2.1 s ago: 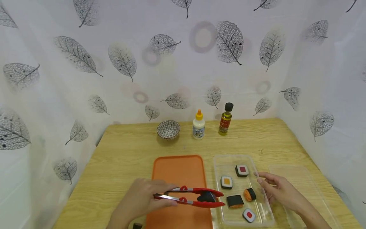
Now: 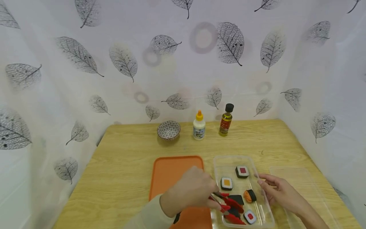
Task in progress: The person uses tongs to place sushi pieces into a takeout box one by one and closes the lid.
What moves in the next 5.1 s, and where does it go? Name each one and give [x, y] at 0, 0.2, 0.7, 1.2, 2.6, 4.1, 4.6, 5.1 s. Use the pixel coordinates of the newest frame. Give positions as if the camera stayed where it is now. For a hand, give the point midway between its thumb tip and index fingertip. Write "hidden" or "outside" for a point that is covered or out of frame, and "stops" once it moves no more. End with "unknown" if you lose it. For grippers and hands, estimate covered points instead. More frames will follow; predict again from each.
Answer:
red-tipped metal tongs: [224, 204] [223, 201] [196, 182] [148, 182] [124, 193] [126, 196] stops
left hand: [216, 205] [218, 201] [192, 184] [144, 185] [121, 200] [265, 184] [305, 179] [309, 183]
right hand: [258, 179] [258, 180] [259, 180] [258, 179] [258, 179] [273, 178] [323, 179] [326, 188]

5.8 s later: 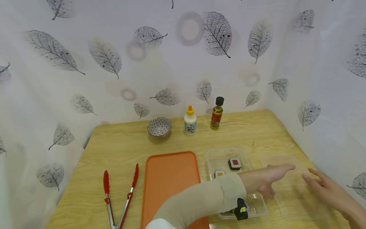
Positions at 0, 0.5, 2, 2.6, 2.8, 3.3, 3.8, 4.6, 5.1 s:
clear plastic lid: [293, 186] [290, 161] [249, 169] [234, 179] stops
left hand: [291, 168] [280, 142] [267, 182] [250, 194] [249, 194] [247, 191] [238, 180] [210, 144] [213, 148]
right hand: [308, 171] [322, 155] [255, 159] [237, 169] [235, 171] [233, 172] [233, 170] [239, 140] [234, 145]

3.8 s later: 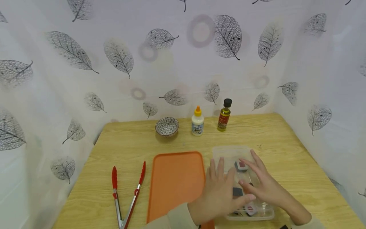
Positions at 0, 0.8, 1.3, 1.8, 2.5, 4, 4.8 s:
left hand: [244, 181] [217, 145] [219, 149] [221, 150] [223, 153] [224, 153] [244, 185]
right hand: [240, 171] [247, 142] [241, 147] [242, 146] [240, 151] [241, 148] [242, 181]

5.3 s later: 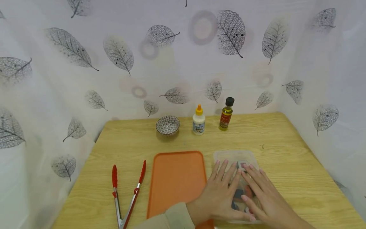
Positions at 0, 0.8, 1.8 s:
left hand: [247, 192] [247, 192] [221, 180]
right hand: [242, 185] [241, 185] [252, 180]

